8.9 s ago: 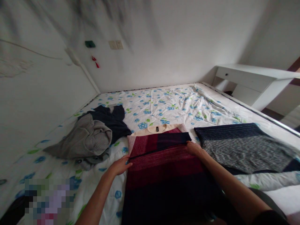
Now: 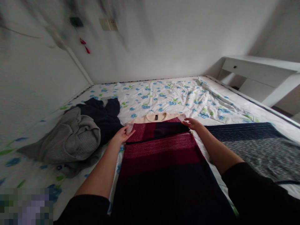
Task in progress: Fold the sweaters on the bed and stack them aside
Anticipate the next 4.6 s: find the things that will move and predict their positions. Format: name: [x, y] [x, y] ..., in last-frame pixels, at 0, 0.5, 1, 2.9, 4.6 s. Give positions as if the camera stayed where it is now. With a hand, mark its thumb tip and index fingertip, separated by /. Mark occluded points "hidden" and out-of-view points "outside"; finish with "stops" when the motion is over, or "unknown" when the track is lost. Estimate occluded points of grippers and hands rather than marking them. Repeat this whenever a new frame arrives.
burgundy, navy and cream striped sweater: [163, 164] [161, 156] [163, 174] stops
left hand: [129, 128]/[129, 127] [126, 119]/[125, 117] [126, 166]/[125, 164] [112, 186]/[119, 170] [106, 193]/[115, 187]
right hand: [182, 119]/[183, 118] [190, 109]/[187, 112] [192, 151]/[195, 153] [206, 166]/[206, 162] [215, 183]/[209, 179]

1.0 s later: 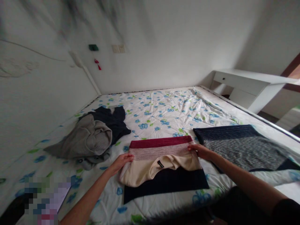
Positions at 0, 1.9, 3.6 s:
left hand: [134, 158]/[133, 158] [124, 173]/[128, 162] [119, 179]/[125, 176]
right hand: [187, 148]/[189, 150] [198, 160]/[198, 157] [206, 173]/[201, 171]

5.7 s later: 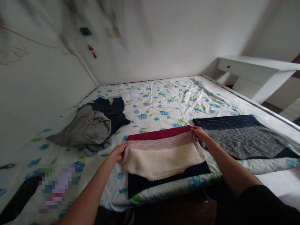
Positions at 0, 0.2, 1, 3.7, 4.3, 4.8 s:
right hand: [188, 129]/[189, 131] [186, 134]/[190, 136] [201, 152]/[198, 147] [192, 146]/[195, 147] [195, 150]/[197, 147] [184, 132]/[185, 135]

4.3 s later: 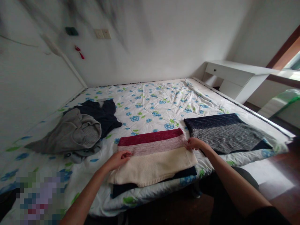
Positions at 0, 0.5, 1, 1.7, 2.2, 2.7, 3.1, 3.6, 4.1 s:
burgundy, navy and cream striped sweater: [153, 158] [154, 158] [153, 152] [153, 153] [152, 151] [153, 155] stops
left hand: [130, 158]/[130, 154] [126, 141]/[124, 145] [121, 139]/[119, 137] [137, 200]/[144, 188] [123, 159]/[119, 157] [124, 171]/[121, 164] [132, 149]/[133, 141] [130, 143]/[128, 137] [116, 152]/[115, 148]
right hand: [186, 149]/[188, 146] [176, 132]/[176, 135] [181, 129]/[182, 126] [181, 175]/[175, 167] [183, 145]/[186, 147] [186, 150]/[187, 147] [171, 141]/[171, 131] [156, 139]/[156, 132] [176, 135]/[178, 129]

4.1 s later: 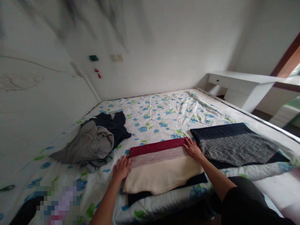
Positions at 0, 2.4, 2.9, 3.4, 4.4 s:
burgundy, navy and cream striped sweater: [162, 167] [163, 166] [199, 154] [233, 142] [233, 142]
left hand: [128, 162]/[127, 157] [138, 172]/[135, 172] unknown
right hand: [184, 144]/[186, 138] [191, 158]/[191, 156] unknown

